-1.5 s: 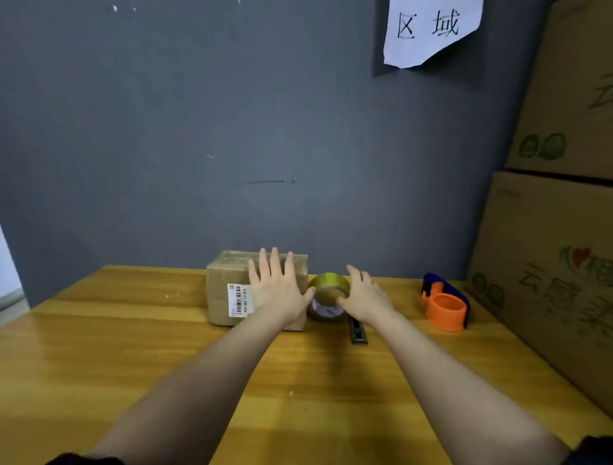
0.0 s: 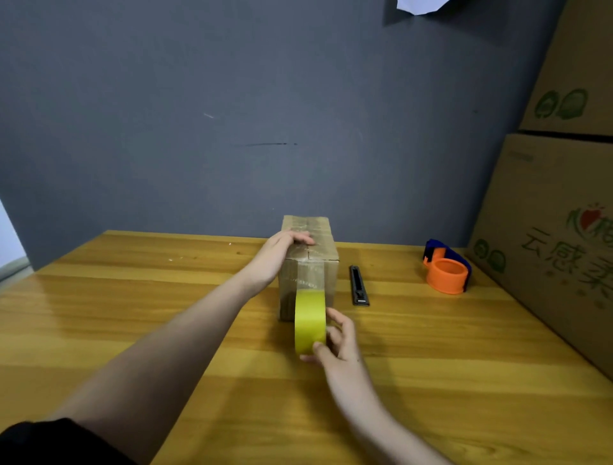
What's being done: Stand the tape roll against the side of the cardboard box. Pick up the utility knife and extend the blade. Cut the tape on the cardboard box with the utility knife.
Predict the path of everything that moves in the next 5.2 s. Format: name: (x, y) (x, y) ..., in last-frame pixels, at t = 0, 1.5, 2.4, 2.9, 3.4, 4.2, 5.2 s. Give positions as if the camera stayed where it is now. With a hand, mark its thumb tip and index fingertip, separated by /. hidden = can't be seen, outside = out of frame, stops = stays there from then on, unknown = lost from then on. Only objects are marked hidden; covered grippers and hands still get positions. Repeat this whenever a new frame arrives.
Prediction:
black utility knife: (358, 286) (389, 303) (401, 308) (409, 310) (412, 310) (399, 294) (356, 291)
left hand: (294, 238)/(315, 247) (382, 291)/(386, 293) (386, 293)/(401, 287) (402, 298)/(420, 297) (402, 306)/(417, 303) (371, 284)/(384, 274) (322, 307)/(294, 244)
right hand: (316, 343)/(317, 316) (383, 298)/(381, 300) (403, 316)/(392, 315) (403, 309)/(395, 308) (408, 304)/(404, 319) (394, 292)/(390, 301) (366, 304)/(369, 294)

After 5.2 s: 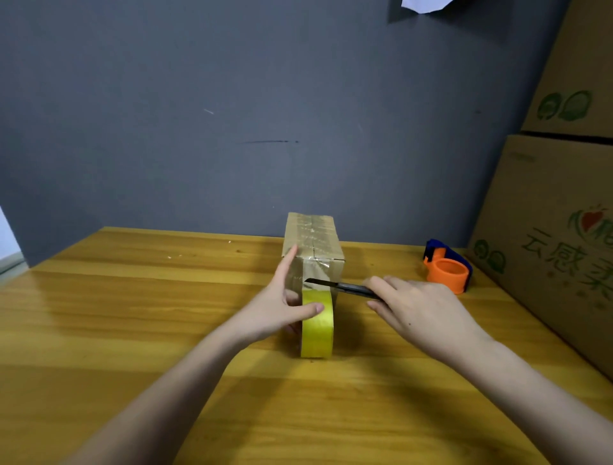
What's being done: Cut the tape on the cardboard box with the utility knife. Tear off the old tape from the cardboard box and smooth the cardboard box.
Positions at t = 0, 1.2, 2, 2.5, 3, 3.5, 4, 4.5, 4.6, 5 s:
yellowish tape roll: (317, 324) (318, 325) (405, 312) (403, 308) (405, 315) stops
black utility knife: (359, 290) (395, 295) (452, 329) (452, 324) (460, 345) stops
left hand: (325, 307)/(297, 242) (325, 313)/(300, 242) (414, 359)/(433, 344) (433, 360)/(437, 317) (328, 269)/(334, 257) (306, 250)/(315, 240) (310, 258)/(314, 241) (309, 271)/(313, 241) (309, 276)/(313, 240) (316, 252)/(313, 245)
right hand: (369, 303)/(372, 294) (403, 313)/(408, 300) (441, 326)/(450, 316) (448, 325)/(456, 320) (350, 286)/(350, 294) (314, 266)/(308, 284) (314, 266)/(307, 288) (311, 287)/(315, 313) (314, 294)/(322, 318) (322, 251)/(323, 238)

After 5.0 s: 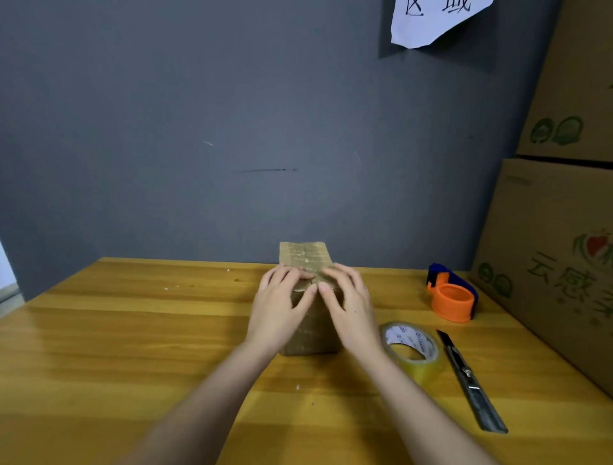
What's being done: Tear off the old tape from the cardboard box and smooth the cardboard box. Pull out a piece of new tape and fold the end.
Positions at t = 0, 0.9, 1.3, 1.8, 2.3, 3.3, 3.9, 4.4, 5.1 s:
yellowish tape roll: (410, 352) (410, 352) (410, 352) (410, 352) (410, 352) (410, 352) (410, 352) (402, 337) (391, 330)
left hand: (314, 284)/(311, 276) (315, 305)/(311, 273) (310, 294)/(310, 272) (307, 311)/(302, 268) (301, 296)/(299, 270) (292, 321)/(294, 261) (348, 345)/(339, 295) (424, 380)/(413, 373) (383, 330)/(402, 318)
right hand: (321, 282)/(322, 269) (317, 305)/(324, 273) (315, 296)/(327, 274) (308, 310)/(325, 273) (306, 298)/(326, 273) (321, 322)/(337, 285) (374, 307)/(375, 282) (432, 316)/(427, 298) (396, 335)/(403, 296)

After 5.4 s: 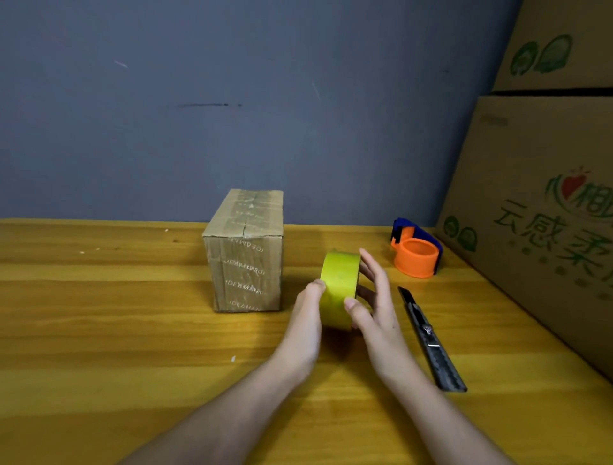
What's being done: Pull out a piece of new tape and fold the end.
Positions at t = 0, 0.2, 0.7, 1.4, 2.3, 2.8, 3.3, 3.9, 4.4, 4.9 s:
yellowish tape roll: (339, 290) (341, 291) (340, 292) (342, 289) (333, 291) (335, 289) (334, 290) (343, 294) (343, 311) (346, 302)
left hand: (331, 281)/(354, 279) (340, 290)/(368, 287) (335, 282)/(358, 279) (366, 313)/(350, 272) (356, 321)/(340, 287) (354, 311)/(342, 269) (357, 308)/(344, 285) (363, 319)/(349, 312) (359, 321)/(338, 325) (359, 301)/(343, 311)
right hand: (345, 301)/(358, 248) (347, 301)/(358, 248) (346, 300)/(358, 248) (345, 291)/(353, 248) (345, 292)/(345, 289) (338, 299)/(344, 280) (344, 288)/(347, 287) (371, 278)/(367, 282) (364, 280)/(372, 284) (366, 280)/(377, 285)

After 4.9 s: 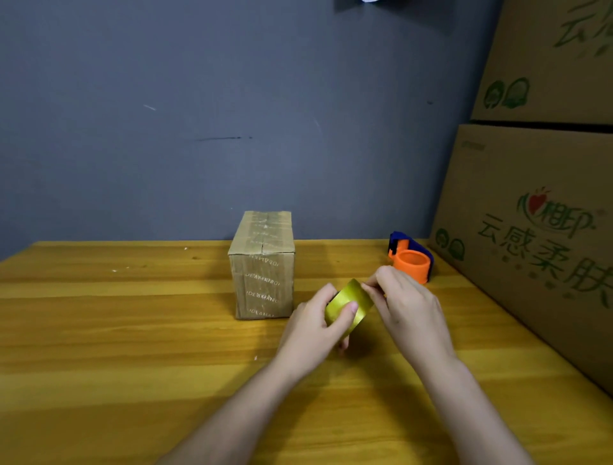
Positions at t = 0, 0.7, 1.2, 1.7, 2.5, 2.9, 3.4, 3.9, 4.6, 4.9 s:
yellowish tape roll: (349, 306) (342, 305) (334, 319) (326, 332) (325, 333) (332, 337) (328, 331) (327, 323) (329, 334) (328, 334)
left hand: (359, 304)/(347, 313) (354, 288)/(344, 305) (349, 319)/(334, 320) (335, 287)/(327, 299) (340, 298)/(331, 307) (333, 245)/(333, 241) (328, 238)/(328, 240) (333, 233)/(330, 239) (327, 230)/(323, 243) (323, 234)/(323, 246)
right hand: (365, 287)/(374, 291) (359, 250)/(365, 249) (357, 263)/(366, 259) (337, 238)/(347, 242) (326, 238)/(333, 237) (329, 233)/(334, 229) (342, 248)/(343, 245) (355, 248)/(348, 244) (356, 256)/(345, 256) (342, 255)/(339, 244)

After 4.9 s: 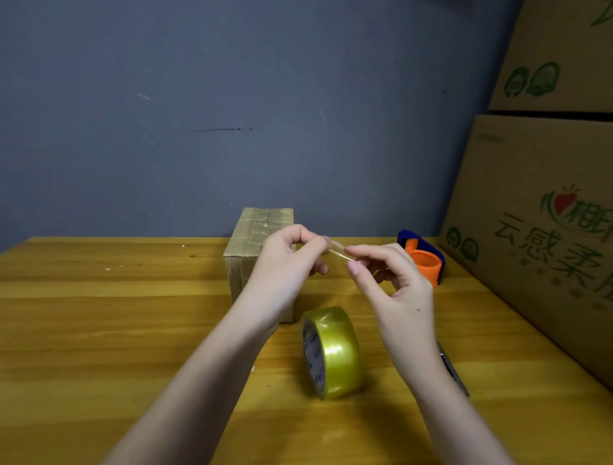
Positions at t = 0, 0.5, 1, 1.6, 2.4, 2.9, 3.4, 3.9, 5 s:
yellowish tape roll: (331, 352) (327, 345) (331, 344) (330, 343) (331, 345) (337, 339) (332, 331) (316, 317) (297, 317)
left hand: (328, 237)/(327, 252) (335, 242)/(329, 257) (320, 232)/(318, 232) (340, 255)/(347, 261) (322, 233)/(333, 265) (351, 300)/(352, 322) (344, 322)/(349, 323) (331, 326)/(324, 330) (331, 350)/(317, 289)
right hand: (348, 262)/(345, 249) (352, 262)/(349, 257) (357, 259)/(355, 256) (353, 260)/(349, 252) (361, 255)/(353, 254) (364, 245)/(362, 248) (373, 254)/(374, 260) (341, 274)/(336, 278) (303, 306)/(307, 271)

